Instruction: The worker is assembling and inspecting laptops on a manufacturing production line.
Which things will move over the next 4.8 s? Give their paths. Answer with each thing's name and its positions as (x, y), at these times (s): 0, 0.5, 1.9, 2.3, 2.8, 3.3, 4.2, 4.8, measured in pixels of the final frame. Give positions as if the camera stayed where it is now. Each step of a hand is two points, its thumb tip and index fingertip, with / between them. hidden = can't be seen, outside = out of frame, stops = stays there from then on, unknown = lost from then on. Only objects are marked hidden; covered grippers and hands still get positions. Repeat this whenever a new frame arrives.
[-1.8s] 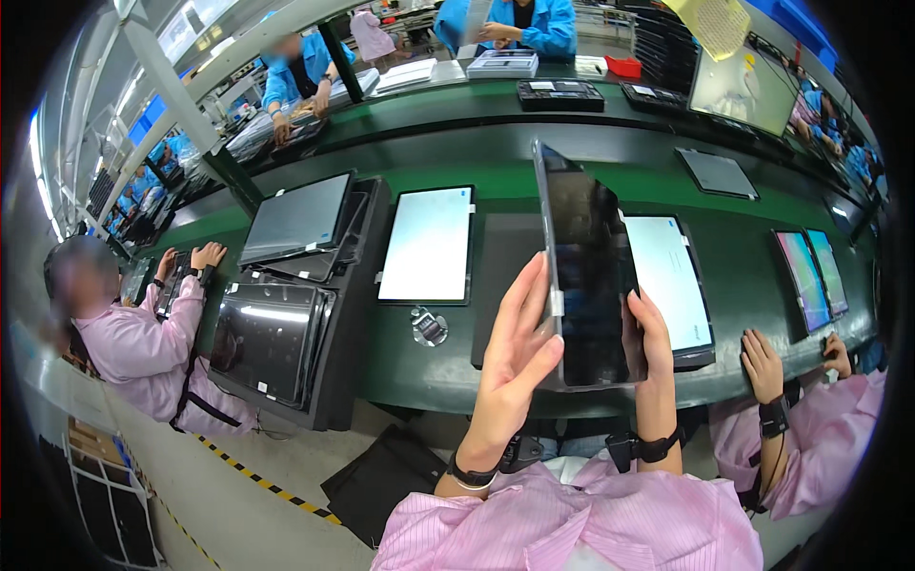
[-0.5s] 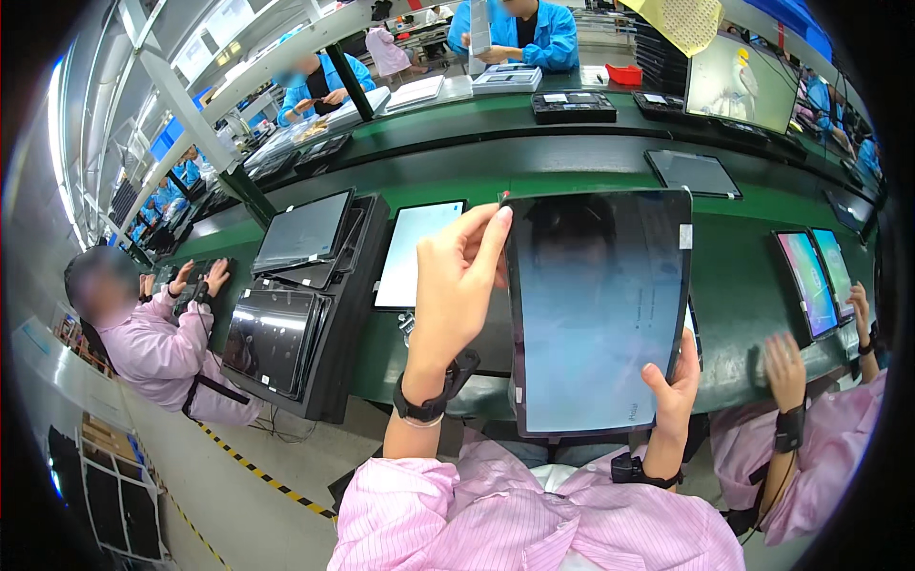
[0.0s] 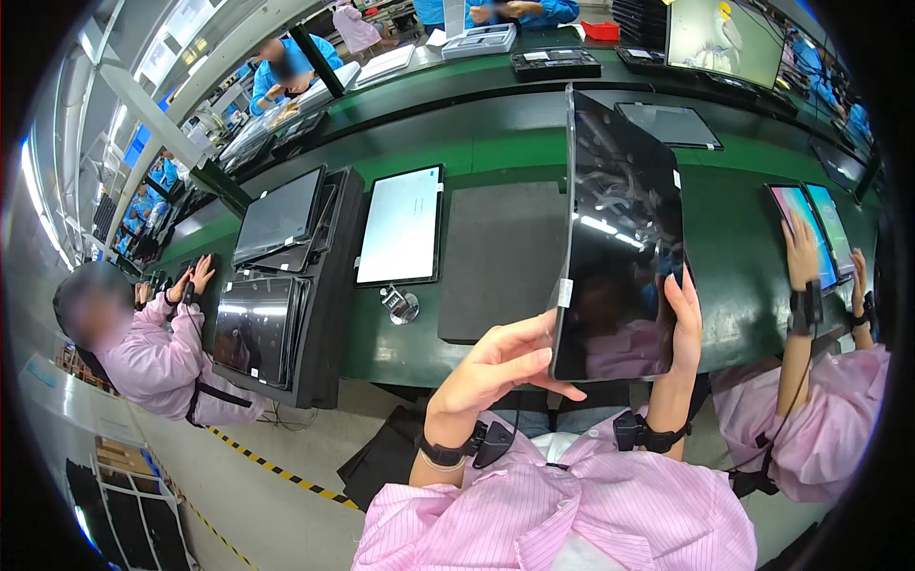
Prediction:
black-framed tablet: (619, 243) (623, 244) (612, 259) (598, 265) (551, 267) (538, 272) (533, 286) (525, 263)
black-framed tablet: (669, 124) (669, 124) (669, 124) (669, 124) (669, 124) (669, 124) (669, 124) (541, 123)
left hand: (548, 350)/(578, 317) (554, 360)/(582, 312) (525, 385)/(563, 359) (517, 378)/(548, 351) (480, 348)/(504, 319) (485, 345)/(505, 324) (478, 357)/(494, 340) (471, 339)/(489, 317)
right hand: (670, 279)/(665, 248) (670, 278)/(668, 243) (668, 293)/(669, 258) (653, 293)/(656, 255) (591, 267)/(595, 245) (700, 147)/(695, 119) (666, 86)/(657, 87) (559, 139)/(542, 124)

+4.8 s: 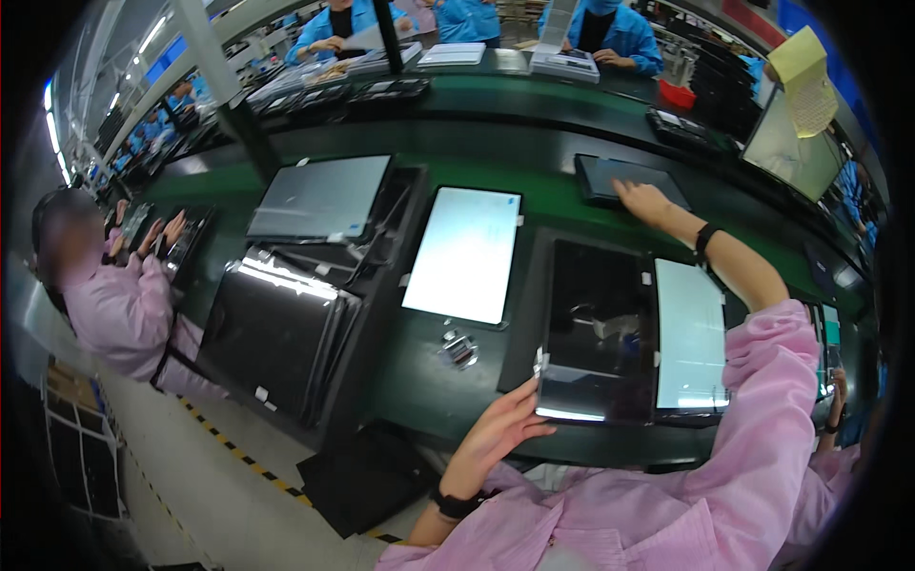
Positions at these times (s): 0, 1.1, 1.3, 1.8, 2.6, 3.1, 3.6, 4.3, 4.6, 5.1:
black-framed tablet: (596, 331) (587, 320) (610, 321) (672, 289) (665, 277) (594, 329) (596, 342) stops
black-framed tablet: (629, 183) (470, 235) stops
left hand: (531, 401)/(546, 378) (526, 387)/(541, 364) (571, 384)/(585, 358) (710, 390)/(714, 352) (706, 387)/(714, 343) (576, 386)/(574, 344) (788, 164)/(776, 156) (788, 108)/(781, 97) (785, 114)/(774, 97) (545, 371)/(519, 374)
right hand: (633, 200)/(620, 180) (618, 375)/(608, 331) (627, 431)/(655, 373) (737, 382)/(731, 346) (739, 368)/(726, 336) (744, 346)/(751, 312) (801, 136)/(801, 135) (796, 117)/(799, 114) (817, 121)/(821, 123) (654, 388)/(658, 374)

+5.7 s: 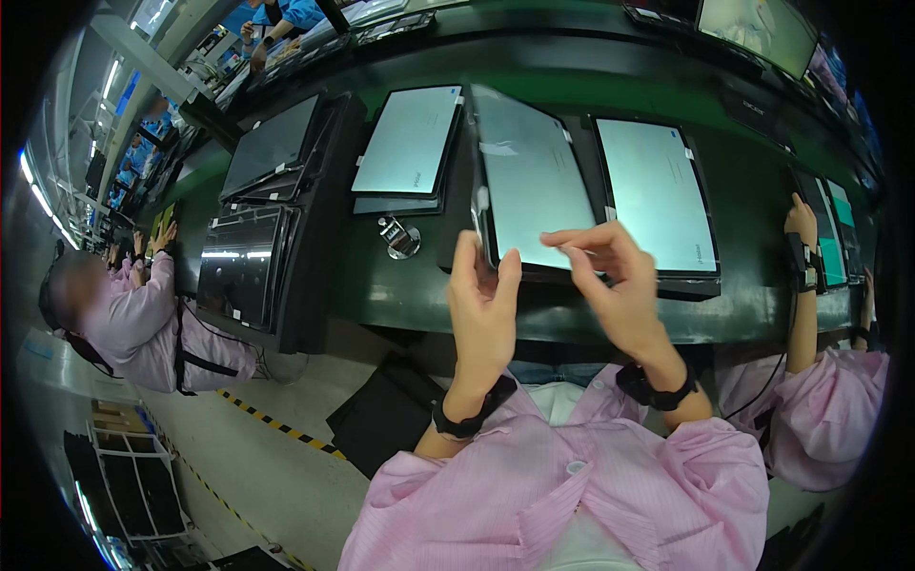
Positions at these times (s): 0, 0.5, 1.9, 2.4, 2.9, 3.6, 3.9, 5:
black-framed tablet: (532, 186) (551, 160) (624, 135) hidden outside outside stops
left hand: (513, 252)/(500, 237) (510, 215)/(488, 199) unknown
right hand: (571, 253)/(573, 244) (557, 231)/(554, 204) (766, 183)/(767, 169) unknown

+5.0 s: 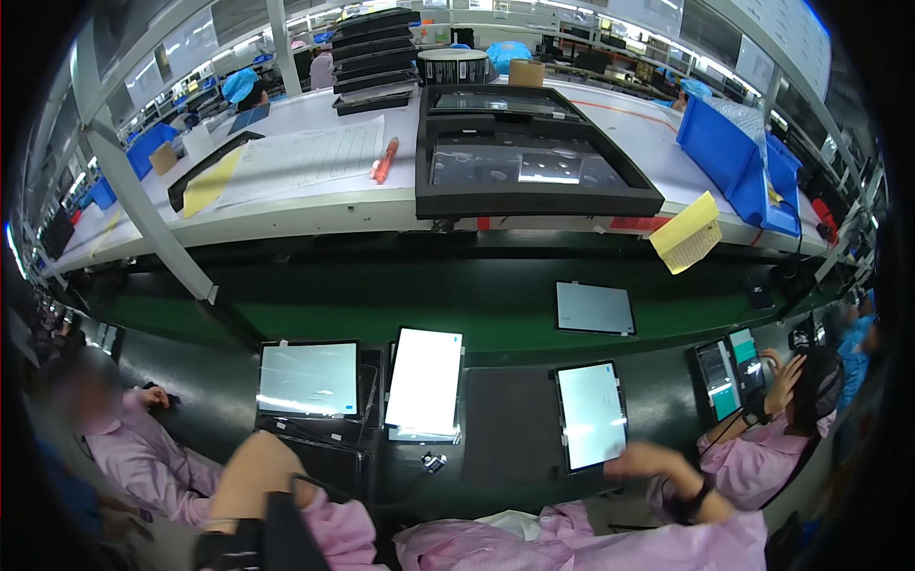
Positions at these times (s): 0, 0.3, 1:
right hand: (610, 473)/(613, 470) (597, 342)/(600, 307) (613, 317)/(601, 303)

